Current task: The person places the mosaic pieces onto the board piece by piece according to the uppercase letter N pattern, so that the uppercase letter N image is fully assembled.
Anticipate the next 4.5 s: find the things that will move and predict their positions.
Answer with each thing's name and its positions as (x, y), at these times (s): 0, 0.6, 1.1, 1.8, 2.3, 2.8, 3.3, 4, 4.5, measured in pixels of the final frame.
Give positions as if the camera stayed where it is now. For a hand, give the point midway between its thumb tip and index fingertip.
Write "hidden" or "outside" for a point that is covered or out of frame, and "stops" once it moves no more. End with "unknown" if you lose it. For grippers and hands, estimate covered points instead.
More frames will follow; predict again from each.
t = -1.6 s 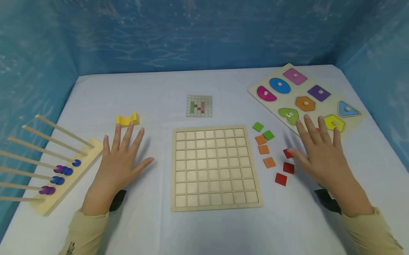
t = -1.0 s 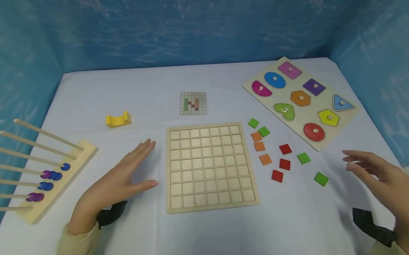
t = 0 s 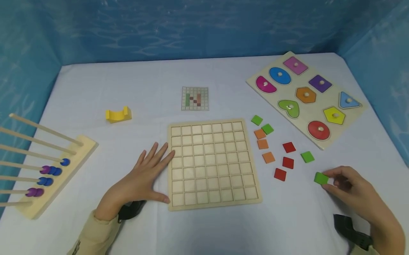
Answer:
green square tile: (321, 178) (283, 175) (206, 178) (189, 179) stops
right hand: (330, 181) (292, 177) (217, 177) (197, 178) (199, 179) (202, 174) (277, 123) (275, 129) (274, 129)

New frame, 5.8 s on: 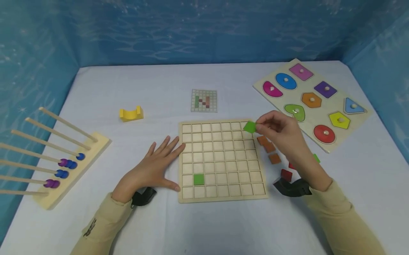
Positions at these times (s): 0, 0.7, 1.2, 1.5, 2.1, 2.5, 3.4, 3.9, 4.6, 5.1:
green square tile: (250, 127) (199, 162) (199, 168) stops
green square tile: (263, 123) (263, 123) (263, 123) (263, 123) (263, 123) (263, 123) (262, 122) (261, 122) (261, 124) (254, 123)
right hand: (262, 125) (209, 159) (208, 164) (208, 165) (218, 150) (262, 115) (269, 121) (268, 123) (269, 122) (263, 120)

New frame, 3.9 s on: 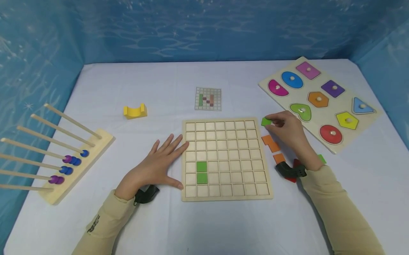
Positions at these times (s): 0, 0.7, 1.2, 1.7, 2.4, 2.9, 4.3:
green square tile: (267, 121) (266, 123) (260, 122) (226, 136) (204, 151) (201, 155) (201, 155)
right hand: (274, 122) (275, 121) (269, 119) (235, 133) (212, 149) (209, 153) (326, 145)

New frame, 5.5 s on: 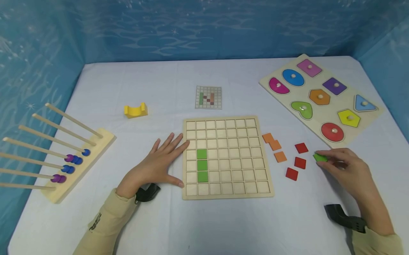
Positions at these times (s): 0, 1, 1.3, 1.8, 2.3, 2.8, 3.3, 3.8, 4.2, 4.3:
green square tile: (320, 157) (319, 158) (320, 159) (315, 155) (271, 133) (206, 140) (202, 142) stops
right hand: (325, 159) (328, 160) (329, 159) (325, 153) (280, 132) (215, 137) (210, 139) (210, 142) (214, 135) (219, 133)

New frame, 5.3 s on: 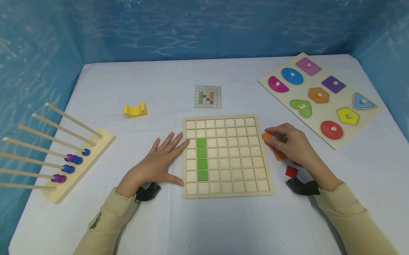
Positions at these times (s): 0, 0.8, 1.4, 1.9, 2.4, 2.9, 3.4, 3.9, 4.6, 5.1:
orange square tile: (267, 137) (269, 139) (254, 133) (234, 137) (233, 141) stops
right hand: (273, 137) (274, 139) (263, 130) (243, 135) (242, 138) (242, 136) (273, 132) (289, 154) (288, 160) (288, 158)

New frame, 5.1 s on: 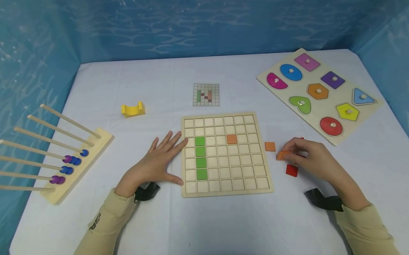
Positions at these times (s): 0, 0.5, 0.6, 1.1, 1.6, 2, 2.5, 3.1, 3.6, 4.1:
orange square tile: (281, 155) (261, 144) (256, 142) (237, 140) (233, 146) stops
right hand: (288, 156) (269, 143) (264, 141) (246, 139) (241, 145) (241, 147) (272, 136) (279, 148) (279, 149) (282, 144)

